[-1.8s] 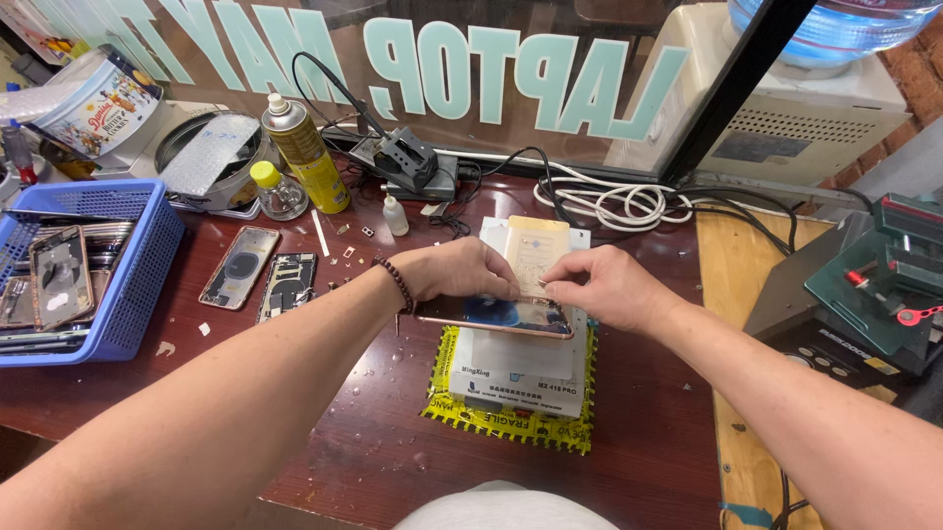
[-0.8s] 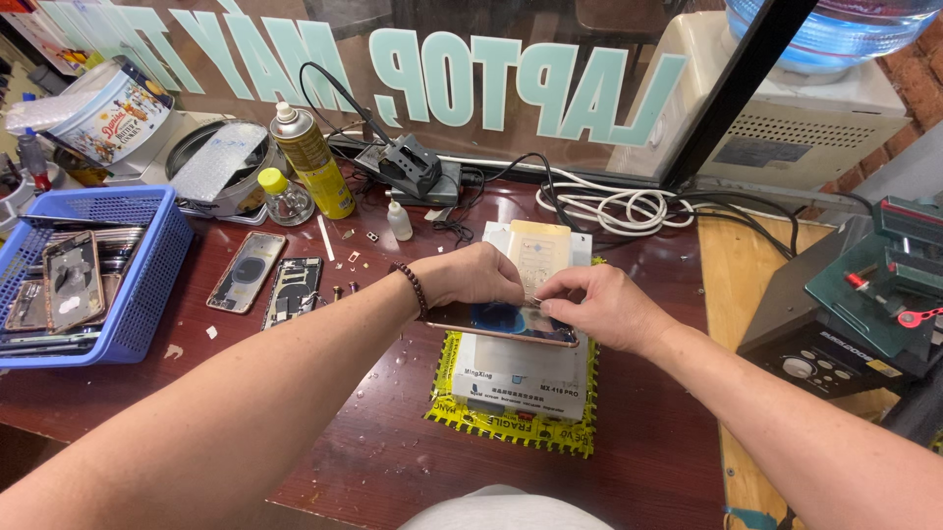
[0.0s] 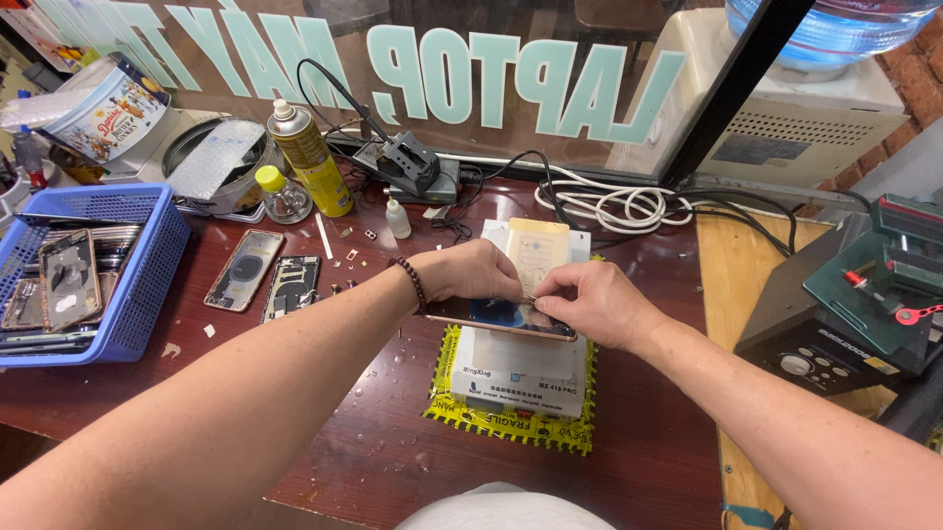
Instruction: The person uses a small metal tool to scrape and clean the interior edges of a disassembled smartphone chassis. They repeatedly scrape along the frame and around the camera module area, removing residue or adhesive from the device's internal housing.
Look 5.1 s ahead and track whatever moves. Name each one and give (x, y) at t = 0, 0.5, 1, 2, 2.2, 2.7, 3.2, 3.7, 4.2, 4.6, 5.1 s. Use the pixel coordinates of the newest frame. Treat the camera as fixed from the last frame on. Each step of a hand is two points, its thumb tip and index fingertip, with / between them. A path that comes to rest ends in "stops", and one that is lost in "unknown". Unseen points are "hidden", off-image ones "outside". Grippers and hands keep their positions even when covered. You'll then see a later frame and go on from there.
metal tweezers: (535, 299) (532, 299) (579, 251) (612, 261) (609, 264) (608, 250) (569, 237) (571, 237) (550, 249) (546, 251) (574, 227)
left hand: (518, 298)/(516, 301) (516, 299)/(516, 299) (508, 289)/(519, 291) (514, 277)/(525, 269) (509, 282)/(526, 271) (500, 295)/(517, 285) (509, 298)/(527, 285) (507, 294)/(515, 283) (510, 295)/(509, 287) (514, 295)/(508, 286) (519, 252)/(523, 245)
right hand: (543, 302)/(538, 299) (544, 306)/(541, 304) (579, 257)/(575, 259) (585, 252)/(568, 253) (588, 261)/(571, 261) (584, 250)/(578, 249) (561, 259)/(559, 251) (562, 256)/(557, 252) (551, 273)/(546, 262) (544, 266)/(549, 261) (559, 253)/(558, 249)

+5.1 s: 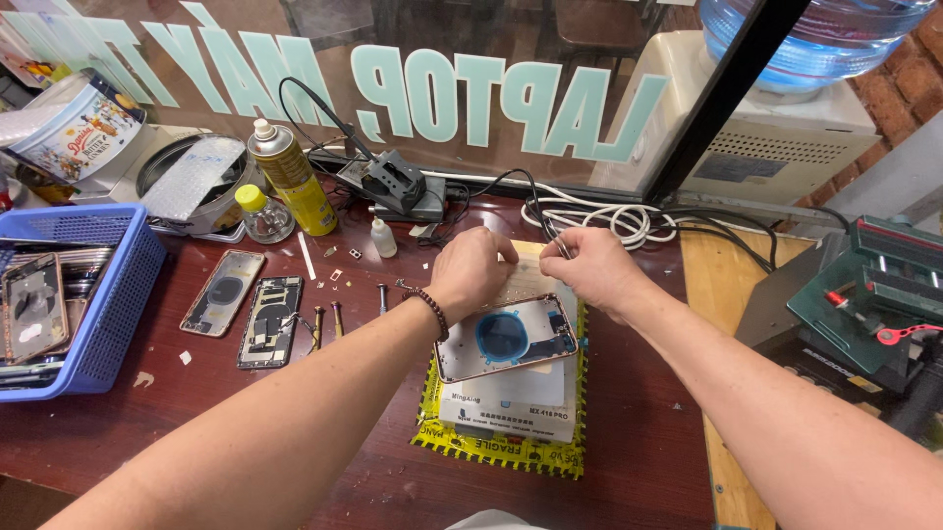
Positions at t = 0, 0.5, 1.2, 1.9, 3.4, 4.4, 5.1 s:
metal tweezers: (561, 244) (554, 234) (447, 285) (441, 233) hidden hidden hidden
left hand: (507, 270)/(510, 262) (468, 265)/(468, 266) (275, 306)/(271, 299) (394, 252)/(410, 236) (504, 231)/(508, 233) (504, 243)/(517, 241) (524, 248)/(521, 239)
right hand: (546, 270)/(546, 266) (527, 254)/(528, 240) (425, 309)/(431, 295) (413, 250)/(418, 216) (550, 223)/(548, 225) (541, 251)/(537, 245) (544, 256)/(548, 199)

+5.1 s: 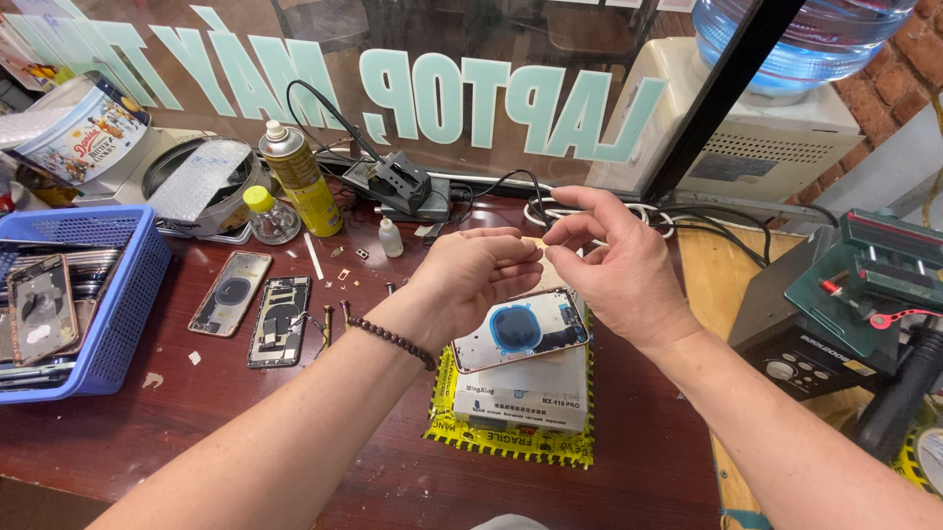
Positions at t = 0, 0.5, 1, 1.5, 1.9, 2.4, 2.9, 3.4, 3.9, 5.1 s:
rose-gold phone chassis with blue ring: (519, 328) (519, 328) (517, 329) (507, 314) (500, 305) stops
left hand: (530, 245)/(526, 237) (502, 266)/(503, 248) (500, 310)/(511, 295) (502, 299)/(523, 292) stops
right hand: (551, 252)/(554, 196) (555, 259)/(563, 207) (556, 283)/(561, 240) (552, 281)/(555, 236) (540, 286)/(531, 239) (536, 286)/(528, 244) (537, 286)/(524, 244) (536, 284)/(521, 253) (535, 283)/(519, 260) (533, 281)/(521, 262)

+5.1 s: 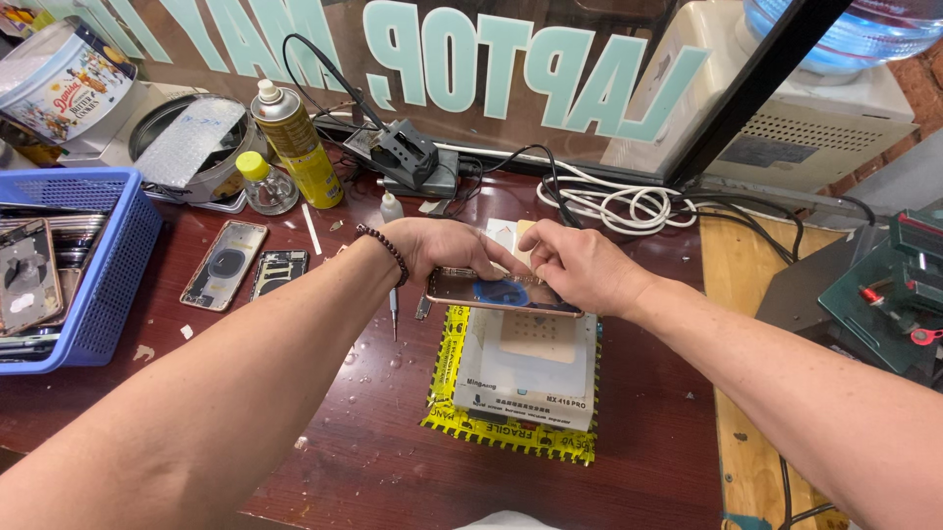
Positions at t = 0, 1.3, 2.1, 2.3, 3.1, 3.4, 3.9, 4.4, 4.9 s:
metal tweezers: hidden hidden hidden hidden (593, 298) (594, 241) (541, 267) (536, 264) (545, 271)
right hand: (541, 265)/(529, 245) (534, 269)/(522, 258) (545, 271)/(542, 256) (547, 267)/(541, 251) (583, 282)/(588, 279) (596, 258)/(597, 246) (541, 279)/(544, 269) (542, 275)/(541, 268) (556, 278)/(547, 273)

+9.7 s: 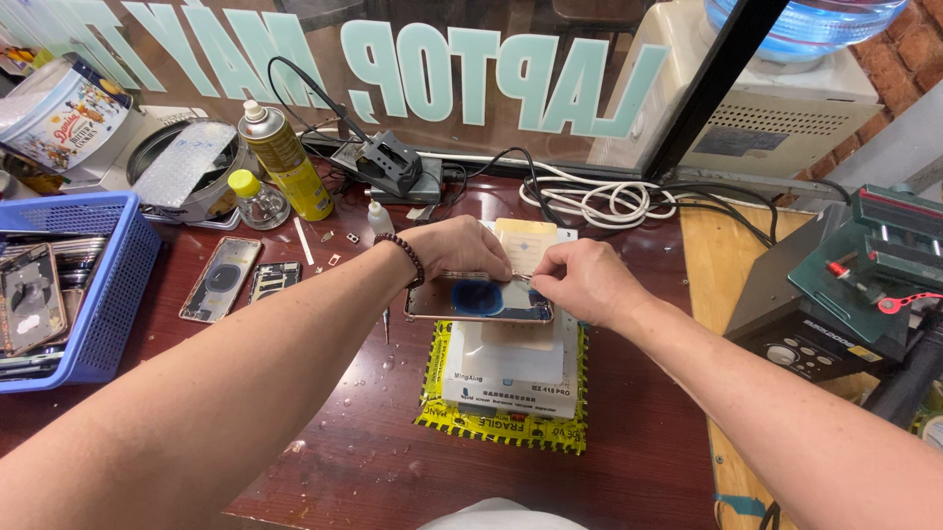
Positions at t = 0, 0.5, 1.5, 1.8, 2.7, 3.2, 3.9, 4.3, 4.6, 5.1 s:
rose-gold phone chassis with blue ring: (479, 299) (481, 305) (482, 310) (480, 311) (480, 302) (484, 299) (481, 299) (482, 300) (482, 301) (497, 305)
metal tweezers: (526, 277) (526, 273) (530, 278) (530, 278) (521, 279) (523, 276) (524, 275) (524, 275) (522, 277) (589, 262)
right hand: (539, 281)/(540, 281) (538, 276)/(539, 269) (533, 290)/(540, 280) (532, 289)/(538, 279) (532, 286)/(538, 279) (534, 285)/(540, 279) (534, 284)/(539, 279) (533, 285)/(540, 280) (535, 283)/(541, 275) (563, 271)/(552, 263)

